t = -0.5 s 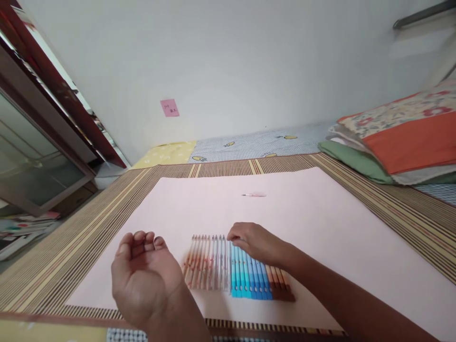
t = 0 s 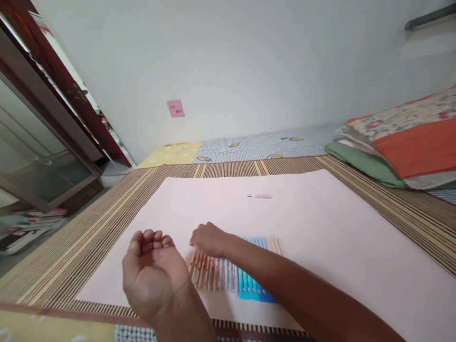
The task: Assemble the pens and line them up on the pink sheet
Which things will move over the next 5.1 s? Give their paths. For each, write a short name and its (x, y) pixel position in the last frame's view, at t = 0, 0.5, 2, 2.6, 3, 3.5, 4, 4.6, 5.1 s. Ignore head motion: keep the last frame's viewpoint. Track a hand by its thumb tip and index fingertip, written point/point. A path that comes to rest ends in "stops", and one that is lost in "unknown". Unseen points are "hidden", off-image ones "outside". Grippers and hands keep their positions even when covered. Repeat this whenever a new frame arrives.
whitish pink pen: (192, 263) hidden (288, 217) (291, 220) (296, 217) (294, 216) (292, 215) (289, 216) (286, 215)
left hand: (142, 238)/(142, 238) (152, 231)/(152, 231) (296, 230)/(284, 231) (289, 229)/(284, 229) (296, 225)/(284, 221) (290, 223)/(279, 219) (286, 221)/(278, 221) (268, 215)/(275, 223) (275, 217)/(271, 221)
right hand: (198, 246)/(195, 249) (192, 249)/(191, 250) (292, 214)/(289, 219) (296, 212)/(296, 221) (300, 210)/(297, 216) (299, 209)/(297, 216) (298, 210)/(294, 215) (294, 211)/(290, 215) (293, 210)/(290, 215)

